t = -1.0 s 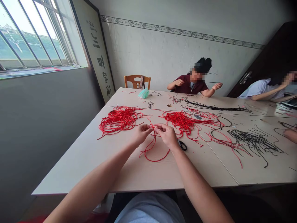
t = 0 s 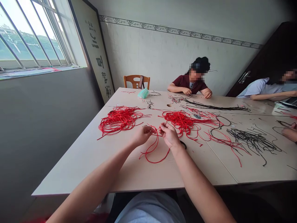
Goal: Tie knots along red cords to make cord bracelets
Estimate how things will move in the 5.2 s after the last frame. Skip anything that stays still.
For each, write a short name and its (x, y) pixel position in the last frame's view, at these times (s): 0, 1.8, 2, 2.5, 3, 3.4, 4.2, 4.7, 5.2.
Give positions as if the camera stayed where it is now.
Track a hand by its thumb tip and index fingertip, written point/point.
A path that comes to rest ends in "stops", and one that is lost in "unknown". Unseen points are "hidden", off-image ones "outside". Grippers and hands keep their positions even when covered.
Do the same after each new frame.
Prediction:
red knotted cord loop: (156, 141) (158, 139) (158, 138) (157, 138) (151, 135) (151, 133) (155, 135) stops
left hand: (153, 132)/(156, 133) (157, 128)/(157, 130) (157, 129)/(159, 129) (156, 128)/(157, 128) (150, 123)/(152, 124) (150, 122)/(151, 125) (156, 128)/(156, 129) (155, 132)/(156, 132) (153, 129)/(153, 132)
right hand: (160, 125)/(162, 125) (163, 123)/(161, 125) (164, 123)/(162, 125) (162, 125)/(160, 125) (152, 130)/(152, 128) (150, 130)/(149, 132) (157, 126)/(156, 126) (155, 131)/(156, 131) (156, 130)/(157, 129)

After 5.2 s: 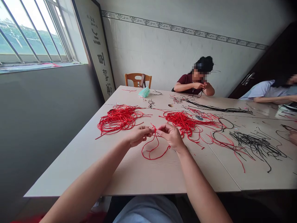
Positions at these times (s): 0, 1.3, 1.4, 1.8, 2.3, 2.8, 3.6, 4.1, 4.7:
left hand: (154, 130)/(153, 133) (153, 126)/(151, 125) (152, 126)/(150, 125) (153, 131)/(151, 127) (154, 131)/(155, 129) (156, 131)/(156, 128) (154, 127)/(155, 128) (156, 129)/(157, 129) (153, 127)/(154, 127)
right hand: (157, 131)/(158, 130) (158, 129)/(159, 129) (157, 130)/(159, 130) (157, 128)/(158, 129) (157, 129)/(159, 130) (158, 129)/(160, 130) (158, 128)/(160, 129) (161, 126)/(163, 128) (158, 128)/(160, 129)

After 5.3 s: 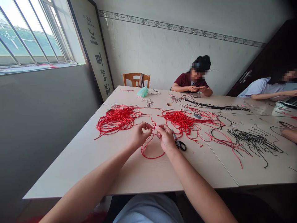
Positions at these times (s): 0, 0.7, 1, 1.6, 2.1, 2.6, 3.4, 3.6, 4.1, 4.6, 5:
red knotted cord loop: (152, 138) (155, 138) (154, 140) (144, 138) (151, 142) (149, 140) (160, 136) (158, 134) stops
left hand: (152, 129)/(151, 130) (154, 128)/(154, 126) (151, 125)/(151, 127) (144, 120)/(141, 123) (150, 124)/(154, 128) (152, 126)/(151, 129) (147, 123)/(148, 126) (153, 126)/(154, 127) (157, 125)/(158, 127) (157, 121)/(156, 125) (157, 122)/(156, 125)
right hand: (156, 127)/(159, 128) (156, 127)/(158, 128) (154, 128)/(156, 129) (150, 131)/(150, 133) (156, 127)/(156, 128) (155, 127)/(155, 128) (168, 121)/(170, 123) (166, 122)/(168, 123) (161, 121)/(162, 123) (163, 117)/(164, 118) (159, 123)/(158, 123)

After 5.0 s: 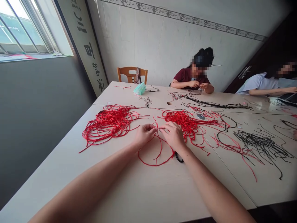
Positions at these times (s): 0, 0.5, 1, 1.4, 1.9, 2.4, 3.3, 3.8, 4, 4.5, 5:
right hand: (160, 129)/(159, 129) (166, 127)/(165, 127) (162, 133)/(162, 133) (162, 128)/(162, 129) stops

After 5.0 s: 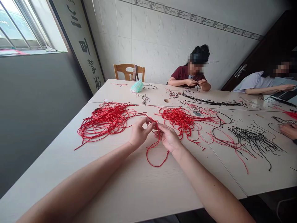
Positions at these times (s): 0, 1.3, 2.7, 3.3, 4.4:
left hand: (154, 123)/(153, 125) (156, 126)/(154, 128) (159, 129)/(159, 131) (158, 126)/(158, 129) (160, 128)/(159, 132)
right hand: (159, 124)/(157, 124) (159, 126)/(159, 126) (163, 122)/(163, 126) stops

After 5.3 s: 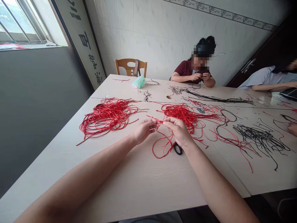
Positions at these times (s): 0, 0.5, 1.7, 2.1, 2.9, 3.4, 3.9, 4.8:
left hand: (157, 121)/(157, 124) (160, 126)/(159, 128) (158, 124)/(157, 124) (154, 120)/(153, 122) (159, 125)/(158, 125) stops
right hand: (164, 122)/(164, 124) (163, 126)/(164, 128) (163, 123)/(162, 122) (159, 125)/(159, 126) (161, 123)/(161, 125) (160, 123)/(159, 125) (160, 125)/(160, 127) (162, 124)/(161, 125)

